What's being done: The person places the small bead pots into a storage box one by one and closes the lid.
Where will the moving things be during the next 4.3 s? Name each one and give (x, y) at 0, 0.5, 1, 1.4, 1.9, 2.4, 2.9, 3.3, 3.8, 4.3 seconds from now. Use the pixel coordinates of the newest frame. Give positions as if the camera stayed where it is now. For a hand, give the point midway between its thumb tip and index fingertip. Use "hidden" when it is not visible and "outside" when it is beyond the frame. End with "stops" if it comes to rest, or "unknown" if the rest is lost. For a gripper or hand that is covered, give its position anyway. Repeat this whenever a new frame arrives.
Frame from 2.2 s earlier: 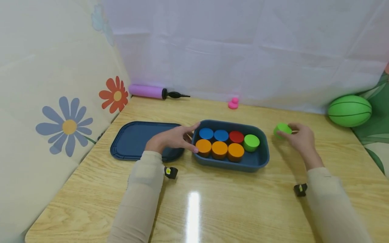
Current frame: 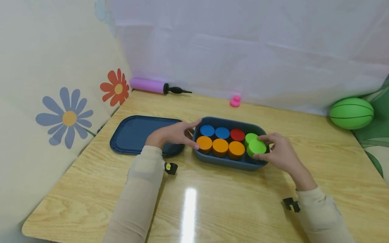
left hand: (189, 133) (189, 133) (189, 133) (189, 133) (189, 133) (189, 133) (189, 132) (189, 133) (190, 130) (176, 119)
right hand: (242, 147) (239, 150) (240, 151) (240, 152) (240, 155) (240, 156) (239, 156) (239, 155) (240, 147) (231, 144)

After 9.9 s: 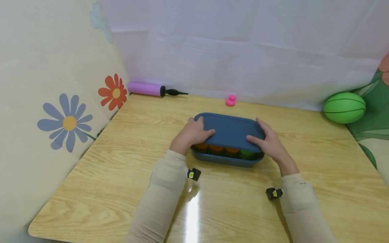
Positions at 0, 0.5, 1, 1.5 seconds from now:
left hand: (195, 122) (195, 127) (205, 125) (207, 128)
right hand: (238, 126) (236, 130) (235, 133) (231, 135)

